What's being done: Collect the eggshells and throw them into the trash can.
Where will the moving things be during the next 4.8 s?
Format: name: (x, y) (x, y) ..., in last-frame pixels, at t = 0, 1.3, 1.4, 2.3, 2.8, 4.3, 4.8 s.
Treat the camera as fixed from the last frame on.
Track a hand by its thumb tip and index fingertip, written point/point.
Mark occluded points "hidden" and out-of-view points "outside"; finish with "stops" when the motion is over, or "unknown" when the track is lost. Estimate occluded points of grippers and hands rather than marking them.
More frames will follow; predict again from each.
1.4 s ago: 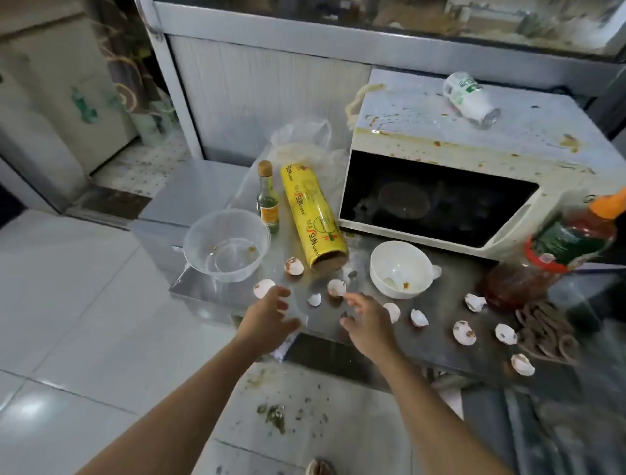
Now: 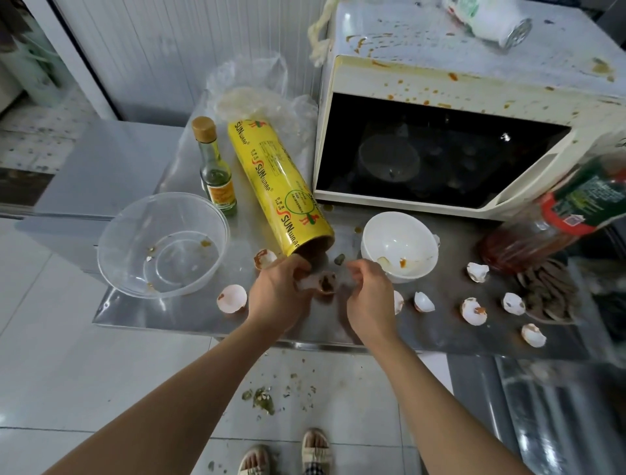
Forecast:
eggshell half: (232, 299) (232, 299) (232, 299) (237, 297) (239, 296) (363, 302) (396, 304)
eggshell half: (328, 284) (328, 284) (328, 284) (321, 285) (310, 283) (437, 324) (492, 324)
small eggshell piece: (309, 282) (325, 278) (325, 278) hidden hidden hidden hidden
left hand: (310, 286)/(307, 266) (304, 295)/(300, 265) (304, 296)/(300, 266) (264, 309)/(257, 273) (250, 302)/(232, 272) (372, 314)/(365, 281) (404, 312)/(395, 282)
right hand: (360, 286)/(347, 262) (344, 264)/(339, 264) (346, 264)/(342, 263) (312, 290)/(316, 264) (296, 294)/(302, 267) (413, 331)/(431, 302) (474, 333)/(485, 308)

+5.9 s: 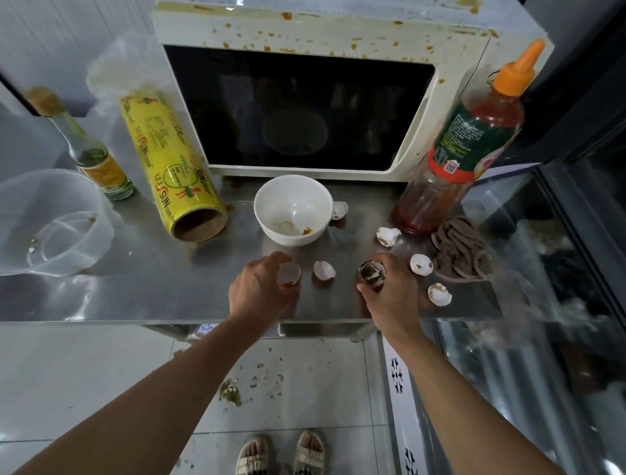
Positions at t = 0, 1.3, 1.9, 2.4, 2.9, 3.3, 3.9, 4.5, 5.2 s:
eggshell half: (289, 274) (321, 269) (325, 266) (366, 264) (366, 265) (359, 255) (390, 228) (391, 230) (362, 258)
eggshell half: (372, 274) (371, 278) (373, 277) (453, 288) (443, 293) (426, 260) (421, 261) (420, 261) (412, 274)
left hand: (300, 283)/(290, 258) (332, 273)/(324, 252) (332, 281)/(329, 255) (376, 276)/(371, 252) (374, 279)/(373, 253) (368, 267)/(365, 242) (398, 238)/(392, 215) (398, 241)/(394, 221) (370, 270)/(370, 247)
right hand: (358, 284)/(368, 260) (355, 289)/(371, 255) (358, 285)/(368, 259) (436, 290)/(450, 268) (428, 295)/(439, 271) (408, 261)/(418, 246) (406, 266)/(415, 246) (408, 265)/(417, 246) (396, 282)/(406, 259)

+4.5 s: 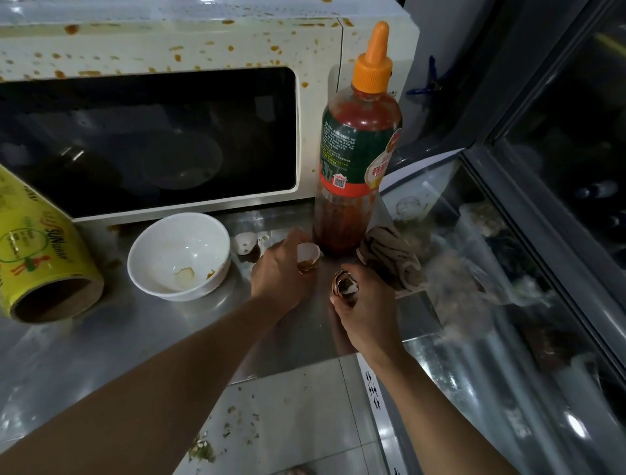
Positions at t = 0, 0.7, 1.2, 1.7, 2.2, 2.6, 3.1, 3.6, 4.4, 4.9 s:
eggshell half: (307, 256) (274, 298) (273, 300) (274, 299) (276, 292) (275, 292) (271, 290) (265, 287) (269, 288) (256, 294)
eggshell half: (344, 285) (334, 306) (330, 310) (339, 295) (347, 282) (324, 279) (321, 282) (297, 275) (322, 288) (320, 291)
left hand: (316, 267)/(309, 245) (287, 309)/(280, 283) (288, 319)/(280, 288) (282, 311)/(278, 289) (283, 306)/(280, 279) (290, 304)/(280, 277) (284, 300)/(276, 276) (276, 295)/(267, 271) (283, 297)/(273, 273) (265, 301)/(257, 278)
right hand: (332, 293)/(338, 269) (319, 317)/(326, 287) (314, 319)/(322, 289) (323, 303)/(334, 274) (333, 292)/(347, 260) (329, 293)/(349, 252) (319, 291)/(333, 253) (298, 284)/(298, 241) (313, 300)/(320, 259) (294, 275)/(289, 250)

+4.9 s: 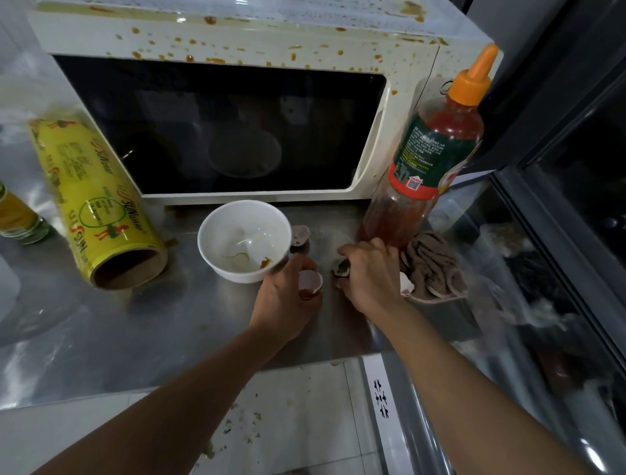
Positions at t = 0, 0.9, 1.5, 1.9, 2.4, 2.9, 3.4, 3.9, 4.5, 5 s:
eggshell half: (310, 283) (308, 289) (309, 291) (310, 286) (308, 287) (303, 291) (304, 291) (301, 294) (291, 301) (288, 302)
small eggshell fragment: (340, 268) (334, 269) (310, 290) hidden hidden hidden hidden hidden hidden hidden
left hand: (318, 291)/(313, 269) (315, 300)/(309, 277) (318, 299)/(308, 278) (319, 294)/(310, 274) (317, 295)/(309, 275) (311, 301)/(304, 281) (311, 301)/(304, 281) (309, 307)/(301, 282) (300, 312)/(292, 285) (299, 314)/(289, 288)
right hand: (343, 270)/(338, 246) (330, 267)/(338, 266) (387, 249)/(367, 246) (384, 264)/(364, 245) (365, 273)/(349, 261) (383, 268)/(371, 251) (384, 271)/(374, 253) (346, 283)/(330, 273) (321, 287)/(318, 287) (324, 286)/(321, 287)

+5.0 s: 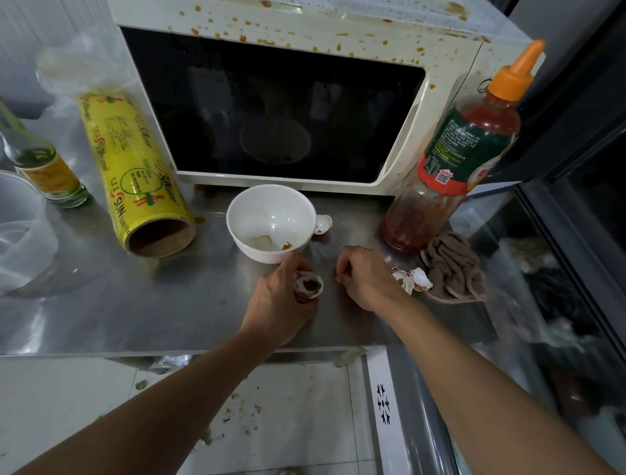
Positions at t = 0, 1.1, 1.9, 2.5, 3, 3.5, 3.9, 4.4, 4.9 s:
eggshell half: (308, 285) (310, 283) (311, 282) (311, 282) (311, 282) (333, 289) (345, 288) (348, 286) (353, 286)
eggshell half: (403, 281) (403, 281) (403, 281) (403, 281) (403, 281) (403, 281) (403, 281) (403, 285) (430, 281)
eggshell half: (322, 224) (322, 224) (322, 224) (322, 224) (325, 226) (399, 245) (402, 282) (401, 283) (434, 277)
left hand: (317, 298)/(310, 271) (319, 295)/(312, 268) (322, 294)/(312, 266) (320, 294)/(312, 266) (320, 295)/(313, 266) (342, 303)/(336, 276) (350, 302)/(348, 276) (353, 300)/(351, 275) (361, 299)/(358, 276)
right hand: (342, 275)/(339, 275) (358, 236)/(344, 235) (327, 248)/(330, 250) (332, 245)/(335, 214) (318, 236)/(325, 215) (388, 261)/(395, 235) (390, 297)/(398, 272) (386, 295)/(394, 262) (410, 282)/(423, 257)

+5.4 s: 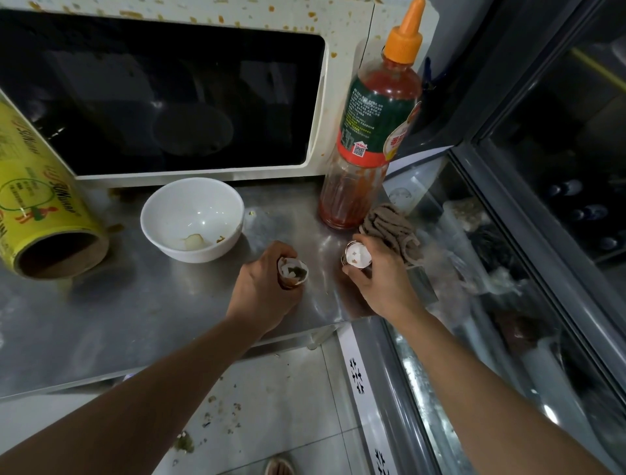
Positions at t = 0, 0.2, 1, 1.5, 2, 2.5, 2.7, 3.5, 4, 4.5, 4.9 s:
eggshell half: (292, 271) (296, 269) (313, 268) (304, 267) (255, 284) outside outside hidden hidden hidden hidden
eggshell half: (354, 258) (356, 259) (358, 264) (373, 253) (409, 256) outside hidden hidden hidden hidden hidden
eggshell half: (358, 255) (360, 256) (361, 261) (375, 250) (410, 249) outside hidden hidden hidden hidden hidden
left hand: (304, 284)/(296, 260) (306, 284)/(299, 259) (323, 281)/(317, 258) (316, 280)/(307, 257) (273, 306)/(257, 274) outside outside unknown
right hand: (343, 267)/(350, 237) (342, 270)/(351, 241) (342, 277)/(350, 240) (353, 270)/(361, 230) (374, 276)/(383, 218) outside/(333, 396) outside unknown

